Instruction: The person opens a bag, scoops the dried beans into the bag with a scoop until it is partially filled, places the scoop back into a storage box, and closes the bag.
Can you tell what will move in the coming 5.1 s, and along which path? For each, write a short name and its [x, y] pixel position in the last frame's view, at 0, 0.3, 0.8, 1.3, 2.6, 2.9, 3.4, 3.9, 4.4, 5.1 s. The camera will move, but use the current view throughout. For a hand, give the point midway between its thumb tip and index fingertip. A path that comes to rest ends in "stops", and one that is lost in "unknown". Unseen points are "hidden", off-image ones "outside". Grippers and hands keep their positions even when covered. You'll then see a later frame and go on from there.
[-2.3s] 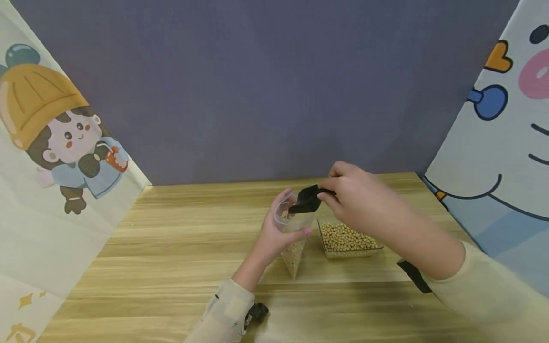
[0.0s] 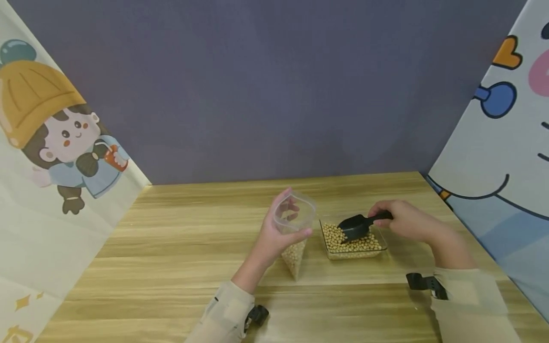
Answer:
black plastic scoop: [362, 224] [356, 227] [353, 228] [358, 222] [341, 195] [331, 196] [331, 194] [326, 193] [328, 189] [388, 210]
right hand: [374, 222] [366, 227] [364, 229] [372, 221] [362, 194] [348, 195] [345, 193] [337, 189] [341, 187] [397, 206]

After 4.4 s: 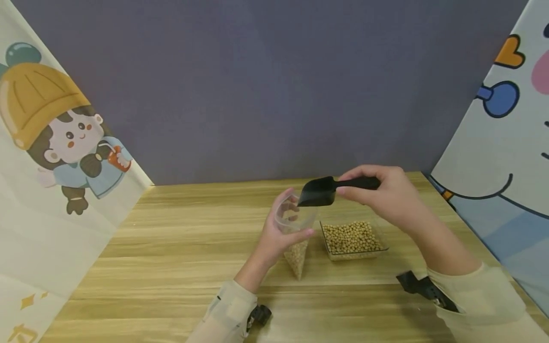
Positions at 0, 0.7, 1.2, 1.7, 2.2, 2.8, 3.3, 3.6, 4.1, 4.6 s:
black plastic scoop: [329, 189] [390, 210] [379, 216] [375, 217] [367, 223] [358, 226] [355, 228] [355, 232] stops
right hand: [342, 187] [399, 206] [386, 214] [384, 214] [378, 220] [369, 226] [369, 227] [370, 234] stops

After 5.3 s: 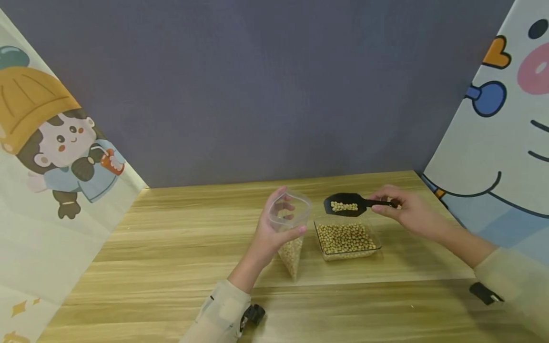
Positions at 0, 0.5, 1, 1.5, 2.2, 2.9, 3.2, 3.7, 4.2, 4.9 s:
black plastic scoop: [356, 204] [340, 177] [328, 187] [327, 188] [340, 178] [380, 222] [374, 229] [369, 232] [369, 233] [360, 235]
right hand: [374, 205] [362, 177] [347, 181] [344, 182] [363, 174] [393, 218] [386, 227] [381, 229] [384, 232] [373, 234]

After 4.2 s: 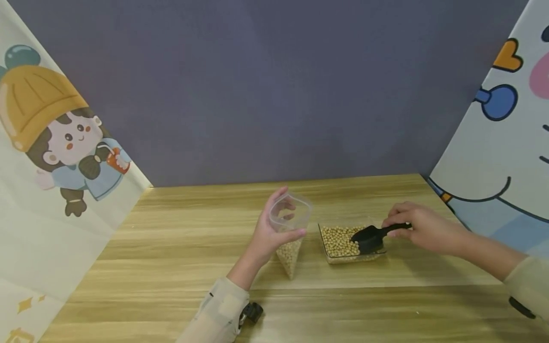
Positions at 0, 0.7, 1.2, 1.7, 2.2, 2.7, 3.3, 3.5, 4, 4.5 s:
black plastic scoop: [375, 236] [366, 238] [358, 239] [356, 239] [354, 240] [355, 239] [358, 228] [359, 211] [349, 174] [331, 182]
right hand: [390, 235] [379, 237] [371, 239] [370, 240] [368, 241] [371, 240] [376, 230] [379, 213] [370, 175] [350, 178]

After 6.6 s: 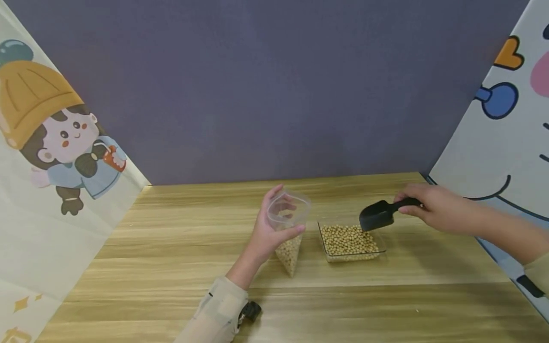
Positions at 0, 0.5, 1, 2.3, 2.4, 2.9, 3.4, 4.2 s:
black plastic scoop: [384, 212] [380, 221] [373, 223] [354, 232] [353, 233] [350, 232] [354, 229] [359, 193]
right hand: [401, 208] [394, 218] [387, 221] [366, 231] [366, 230] [364, 230] [369, 229] [378, 190]

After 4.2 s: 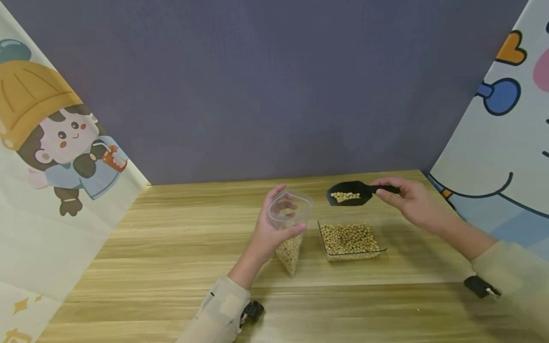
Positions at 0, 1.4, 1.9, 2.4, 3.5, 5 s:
black plastic scoop: [359, 191] [313, 185] [315, 186] [353, 181] [368, 224] [349, 234]
right hand: [378, 189] [330, 182] [333, 182] [373, 179] [380, 221] [359, 234]

